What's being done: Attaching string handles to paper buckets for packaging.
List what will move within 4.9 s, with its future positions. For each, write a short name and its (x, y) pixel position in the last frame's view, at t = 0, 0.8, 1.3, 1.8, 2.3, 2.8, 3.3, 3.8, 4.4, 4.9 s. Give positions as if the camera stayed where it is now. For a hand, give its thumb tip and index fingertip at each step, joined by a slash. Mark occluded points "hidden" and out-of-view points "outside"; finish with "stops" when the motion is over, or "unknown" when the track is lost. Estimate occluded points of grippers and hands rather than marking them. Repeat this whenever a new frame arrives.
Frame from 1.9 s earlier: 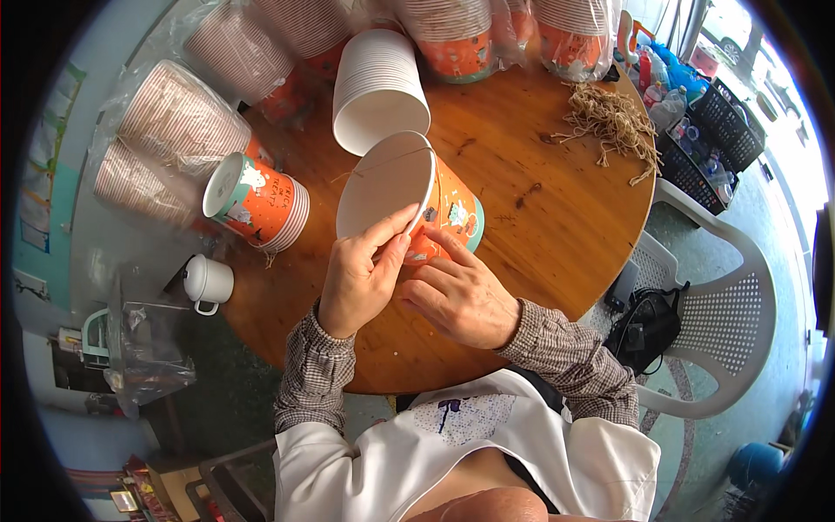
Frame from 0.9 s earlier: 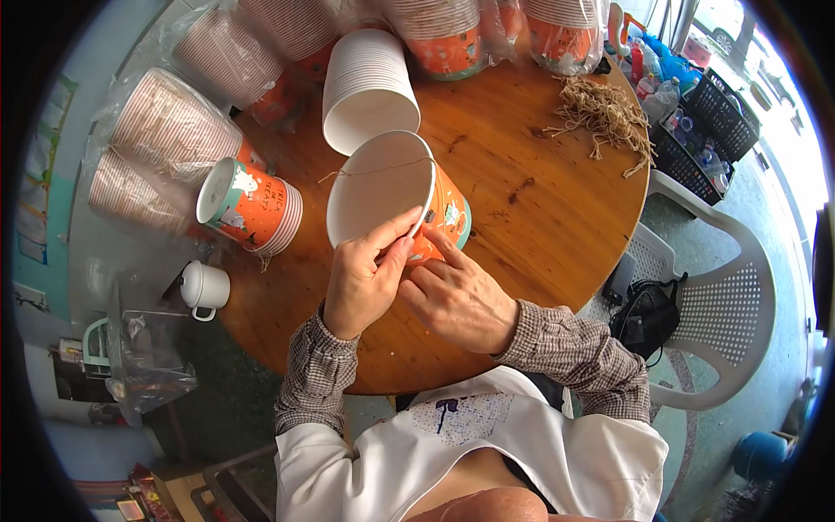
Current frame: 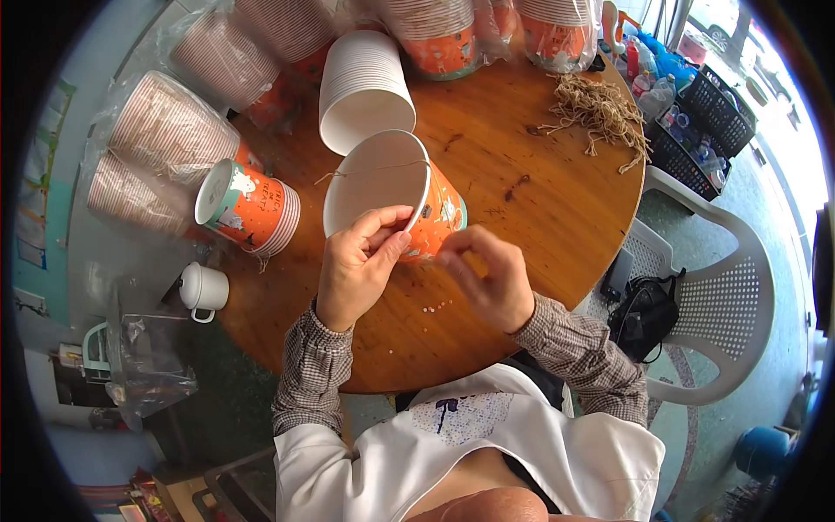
piece of twine: (385, 167) (390, 175) (427, 186) (396, 170) (388, 168) (391, 164) (391, 166) (397, 175) (384, 175) (392, 161)
left hand: (408, 233)/(413, 213) (406, 225)/(408, 206) (416, 236)/(420, 223) (409, 244)/(403, 239) (381, 212)/(368, 193) (397, 202)/(388, 191) (389, 204)/(392, 199) (387, 204)/(391, 198) (370, 203)/(373, 202) (373, 207)/(385, 198)
right hand: (447, 260)/(446, 254) (441, 216)/(449, 210) (435, 231)/(438, 220) (428, 199)/(428, 185) (399, 211)/(393, 199) (401, 206)/(396, 191) (401, 208)/(393, 174) (418, 200)/(414, 186) (405, 208)/(398, 201) (384, 196)/(379, 185)

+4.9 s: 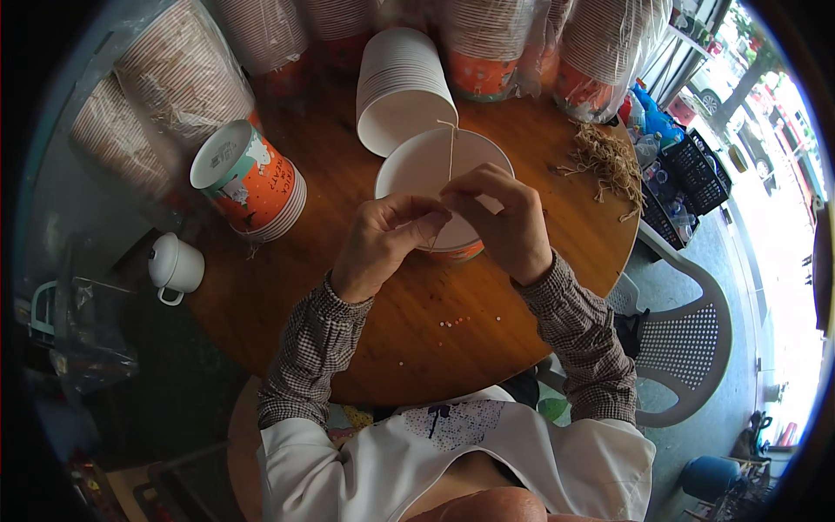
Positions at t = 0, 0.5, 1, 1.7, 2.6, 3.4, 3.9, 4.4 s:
orange paper bucket: (445, 191) (445, 191) (452, 198) (453, 198) (451, 198) (448, 199) (453, 204) (437, 176)
piece of twine: (450, 170) (450, 177) (459, 176) (446, 179) (456, 173) (459, 177) (469, 175) (504, 146)
left hand: (438, 213)/(447, 206) (429, 205)/(436, 203) (437, 210)/(438, 201) (425, 209)/(435, 213) (442, 217)/(444, 212) (437, 229)/(440, 223) (451, 219)/(451, 206) (439, 243)/(434, 241)
right hand: (453, 205)/(450, 193) (452, 218)/(452, 210) (458, 221)/(460, 209) (450, 222)/(449, 210) (460, 209)/(459, 200) (480, 196)/(480, 193) (473, 217)/(467, 201) (525, 166)/(518, 146)

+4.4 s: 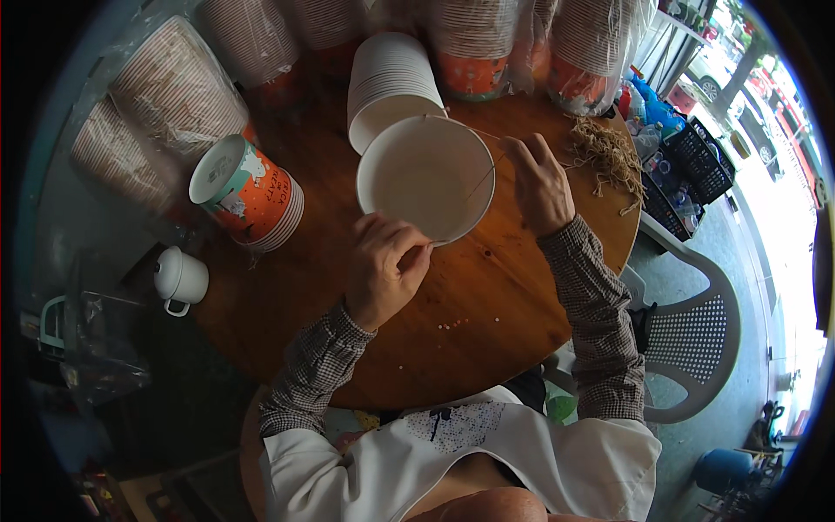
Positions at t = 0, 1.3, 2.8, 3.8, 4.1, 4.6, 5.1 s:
orange paper bucket: (425, 180) (385, 188) (236, 182) (243, 180) stops
piece of twine: (492, 146) (369, 202) hidden hidden hidden hidden hidden
tangled bundle of twine: (608, 154) (608, 154) (608, 154) (606, 150) (611, 153) (583, 165) (603, 165)
left hand: (430, 247)/(425, 245) (357, 224)/(347, 216) (242, 239)/(250, 240) (348, 182)/(351, 180) (370, 187)/(375, 185) (494, 190)/(496, 183) (447, 217)/(450, 223)
right hand: (515, 165)/(506, 145) (448, 247)/(428, 236) (469, 229)/(460, 219) (572, 166)/(573, 163) (563, 165)/(567, 165) (493, 185)/(495, 183) (571, 158)/(569, 152)

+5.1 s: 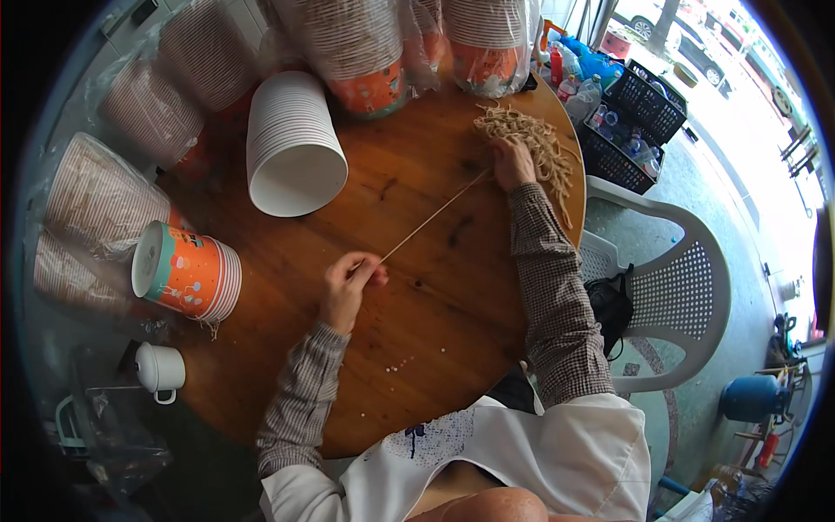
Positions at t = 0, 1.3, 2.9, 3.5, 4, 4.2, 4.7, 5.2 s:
orange paper bucket: (298, 176) (298, 176) (292, 183) (297, 216) (277, 229) stops
stack of nested paper buckets: (292, 119) (292, 119) (287, 117) (292, 132) (285, 139) stops
piece of twine: (431, 218) (426, 223) (418, 205) (423, 208) (407, 212) (404, 214) stops
left hand: (371, 255)/(377, 258) (342, 256)/(344, 266) (288, 219)/(287, 216) (303, 251)/(298, 265) (335, 238)/(320, 218) (334, 245)/(322, 226) (319, 245)/(314, 239) (320, 250)/(315, 244)
right hand: (499, 147)/(496, 141) (365, 261)/(368, 256) (368, 165)/(367, 168) (374, 177)/(371, 182) (355, 216)/(355, 221) (352, 221)/(352, 226) (342, 235)/(340, 236) (337, 247)/(339, 246)

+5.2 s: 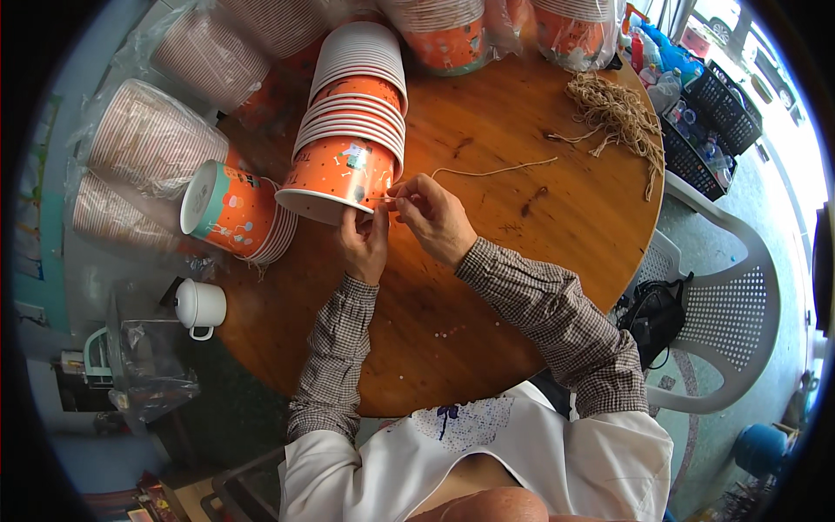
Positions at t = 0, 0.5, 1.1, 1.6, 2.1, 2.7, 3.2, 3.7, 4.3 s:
piece of twine: (470, 174) (469, 174) (470, 174) (467, 177) (465, 201) (442, 234) (438, 227) (429, 206) (437, 211)
left hand: (382, 202)/(378, 196) (384, 204)/(377, 196) (377, 206)/(378, 200) (389, 210)/(390, 198) (393, 206)/(390, 198) (400, 206)/(397, 204) (404, 204)/(401, 202) (399, 202)/(399, 202) (419, 204)/(415, 200)
right hand: (402, 202)/(403, 200) (404, 202)/(405, 199) (404, 201)/(406, 193) (407, 207)/(408, 194) (426, 219)/(424, 211) (433, 197)/(436, 187) (428, 198)/(432, 195) (441, 199)/(439, 191) (431, 205)/(429, 194)

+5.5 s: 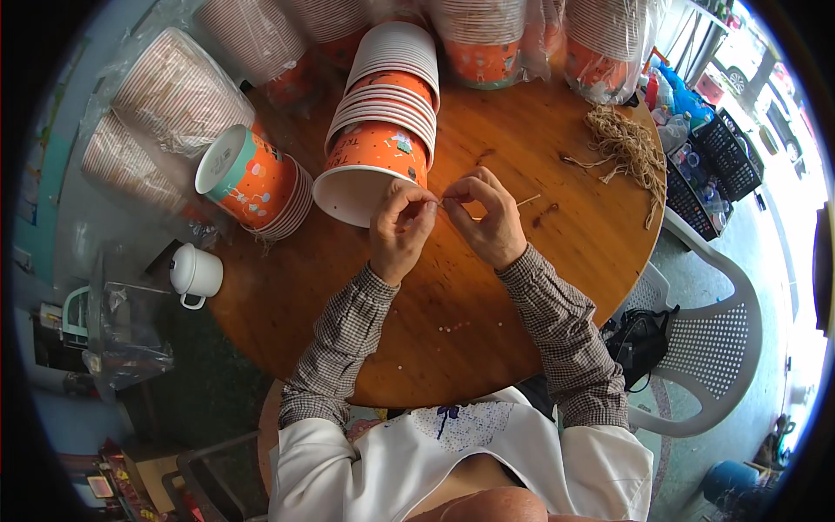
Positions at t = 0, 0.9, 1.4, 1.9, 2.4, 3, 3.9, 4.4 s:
piece of twine: (470, 215) (463, 216) (462, 220) (465, 218) (462, 211) (465, 210) (457, 236) (440, 270)
left hand: (434, 203)/(433, 202) (422, 189)/(432, 199) (432, 196)/(436, 193) (443, 199)/(439, 195) (448, 205)/(447, 194) (434, 202)/(432, 197) (438, 194)/(444, 196) (454, 195)/(460, 205)
right hand: (451, 205)/(453, 194) (447, 206)/(451, 190) (458, 192)/(465, 186) (469, 182)/(472, 179) (464, 191)/(465, 190) (472, 193)/(469, 178) (454, 253)/(451, 247) (446, 308)/(439, 304)

